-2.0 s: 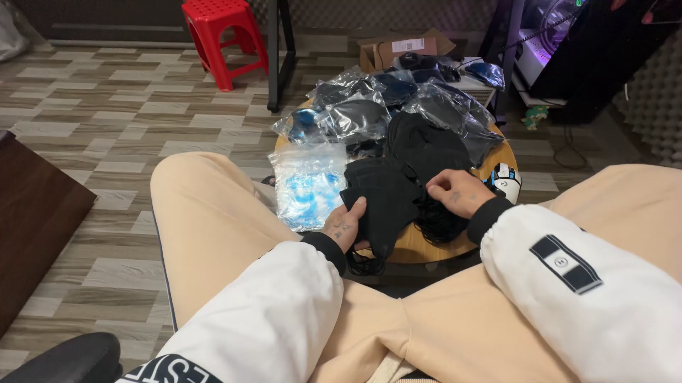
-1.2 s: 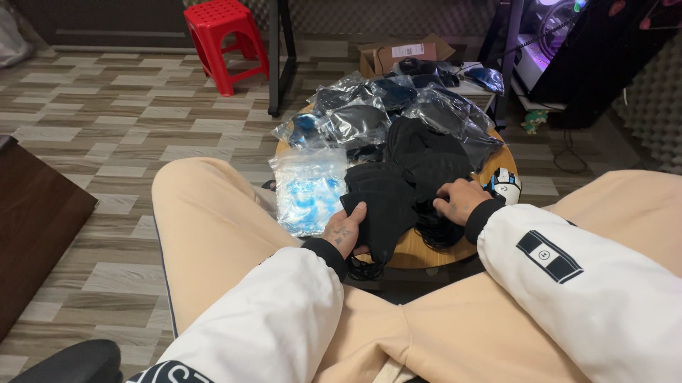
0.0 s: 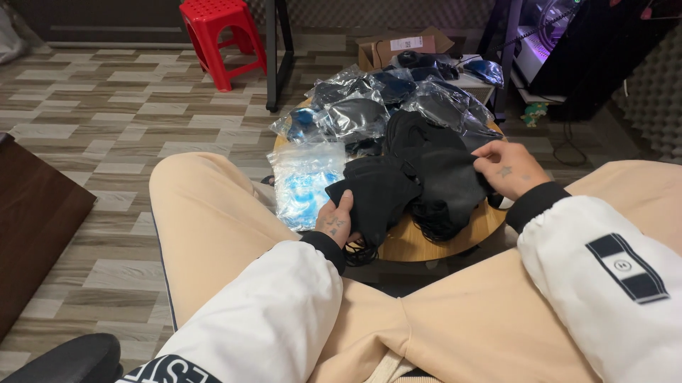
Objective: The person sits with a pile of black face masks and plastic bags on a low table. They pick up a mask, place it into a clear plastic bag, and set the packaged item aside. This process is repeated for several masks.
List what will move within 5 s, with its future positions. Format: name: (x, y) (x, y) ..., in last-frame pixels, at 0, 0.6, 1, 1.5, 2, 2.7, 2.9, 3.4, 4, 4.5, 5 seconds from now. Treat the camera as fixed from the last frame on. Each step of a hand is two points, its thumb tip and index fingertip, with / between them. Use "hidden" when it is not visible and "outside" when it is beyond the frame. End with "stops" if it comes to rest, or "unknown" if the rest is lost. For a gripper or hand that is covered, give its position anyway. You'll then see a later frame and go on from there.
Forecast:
stack of black face masks: (372, 206) (375, 222) (383, 220) (386, 213) (386, 215) (377, 209) (376, 208) (375, 207) (375, 206) (370, 204) (373, 219)
black face mask: (450, 181) (386, 209) (387, 211) (387, 210) (388, 212) hidden hidden hidden hidden hidden hidden
black face mask: hidden hidden hidden hidden hidden (429, 160) (429, 160) (433, 164) (435, 178) (437, 186) (383, 207)
left hand: (351, 188)/(340, 197) (380, 191)/(377, 195) (382, 162)/(376, 192) (349, 169)/(371, 163) (351, 170)/(381, 170) (358, 189)/(350, 199) (357, 190)/(349, 201) (358, 188)/(350, 198) (357, 188)/(350, 199) (355, 185)/(344, 195) (372, 187)/(366, 191)
right hand: (476, 164)/(475, 158) (411, 198)/(413, 190) (412, 197)/(414, 189) (408, 192)/(401, 203) (405, 195)/(400, 205) (436, 172)/(437, 168) (438, 178)/(440, 166) (441, 185)/(442, 183) (455, 172)/(459, 163) (461, 173)/(458, 171) (416, 198)/(414, 193)

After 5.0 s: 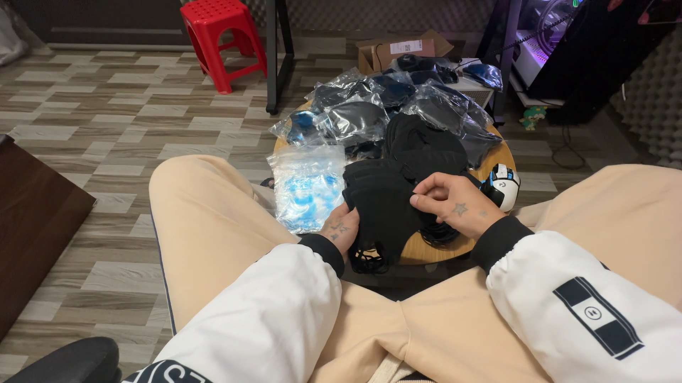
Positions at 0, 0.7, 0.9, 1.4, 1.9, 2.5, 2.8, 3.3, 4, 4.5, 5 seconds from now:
stack of black face masks: (373, 221) (387, 222) (388, 220) (388, 218) (387, 215) (375, 211) (375, 211) (376, 213) (371, 210) (377, 224) (387, 225)
black face mask: hidden hidden hidden hidden hidden (431, 164) (431, 164) (433, 168) (451, 179) (386, 216) (392, 220)
left hand: (372, 190)/(366, 193) (394, 181)/(375, 198) (387, 179)/(373, 196) (360, 169)/(385, 170) (372, 196)/(364, 205) (356, 195)/(349, 204) (356, 196)/(350, 203) (363, 197)/(355, 204) (354, 194)/(340, 202) (379, 192)/(368, 203) (381, 196)/(383, 202)
right hand: (415, 201)/(414, 196) (413, 206)/(419, 198) (411, 201)/(408, 208) (409, 197)/(401, 209) (412, 192)/(413, 195) (434, 183)/(440, 168) (434, 197)/(440, 190) (445, 187)/(443, 184) (487, 164)/(486, 157) (425, 210)/(424, 203) (425, 214)/(430, 212)

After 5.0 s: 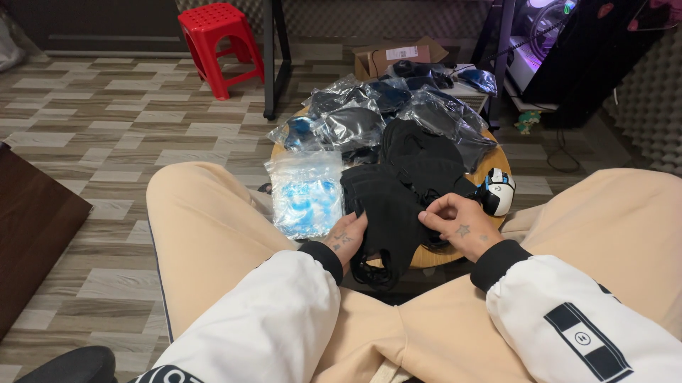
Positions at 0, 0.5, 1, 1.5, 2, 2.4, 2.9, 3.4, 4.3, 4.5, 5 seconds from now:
stack of black face masks: (384, 229) (389, 226) (390, 222) (390, 221) (386, 220) (374, 212) (372, 212) (374, 212) (369, 212) (367, 217) (376, 224)
black face mask: hidden hidden hidden hidden hidden (428, 169) (428, 169) (430, 170) (444, 183) (397, 210) (381, 213)
left hand: (378, 200)/(380, 206) (389, 188)/(379, 202) (357, 183)/(375, 179) (353, 176)/(377, 173) (387, 205)/(370, 211) (346, 205)/(336, 209) (360, 201)/(349, 204) (362, 201)/(350, 203) (353, 202)/(339, 204) (359, 201)/(346, 202) (387, 199)/(373, 200)
right hand: (422, 217)/(427, 215) (417, 209)/(415, 212) (420, 205)/(412, 217) (417, 204)/(406, 215) (411, 201)/(407, 208) (435, 182)/(435, 179) (435, 195)/(438, 192) (445, 187)/(441, 186) (474, 170)/(469, 164) (430, 190)/(420, 184) (415, 203)/(419, 200)

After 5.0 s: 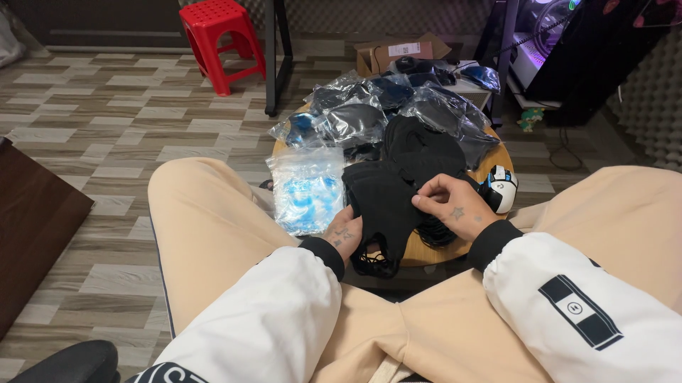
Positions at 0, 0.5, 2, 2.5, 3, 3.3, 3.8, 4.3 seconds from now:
stack of black face masks: (378, 221) (389, 222) (400, 206) (418, 192) (417, 192) (418, 191) (431, 167) (434, 141)
clear plastic bag: (308, 189) (308, 189) (308, 189) (308, 189) (311, 186) (313, 183) (339, 168) (375, 183)
left hand: (390, 196)/(375, 196) (387, 187)/(366, 201) (374, 198)/(369, 196) (308, 185)/(292, 186) (288, 187)/(266, 183) (296, 178)/(293, 171) (331, 145)/(312, 147) (375, 183)/(368, 183)
right hand: (418, 201)/(421, 197) (415, 200)/(417, 195) (398, 202)/(400, 204) (419, 192)/(423, 191) (420, 194)/(420, 195) (420, 193)/(421, 193) (436, 171)/(440, 167) (445, 149)/(446, 141)

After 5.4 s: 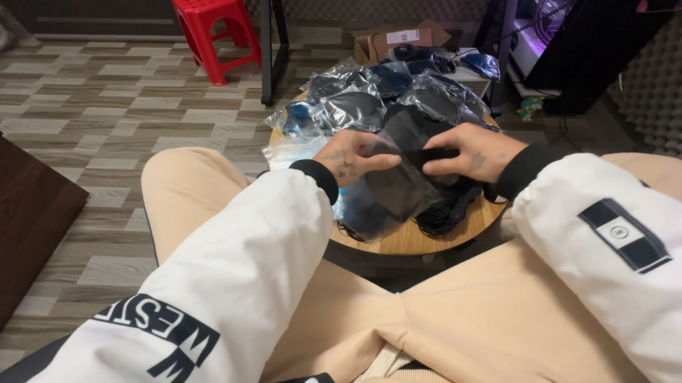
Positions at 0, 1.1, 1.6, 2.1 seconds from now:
stack of black face masks: (407, 176) (386, 170) (381, 159) (398, 137)
clear plastic bag: (384, 186) (384, 167) (379, 149) (392, 125)
left hand: (406, 160)/(398, 146) (376, 156)/(366, 155) (356, 136)/(350, 143) (378, 154)/(373, 145)
right hand: (422, 171)/(417, 166) (419, 165)/(414, 158) (403, 191)/(400, 188) (429, 153)/(423, 157)

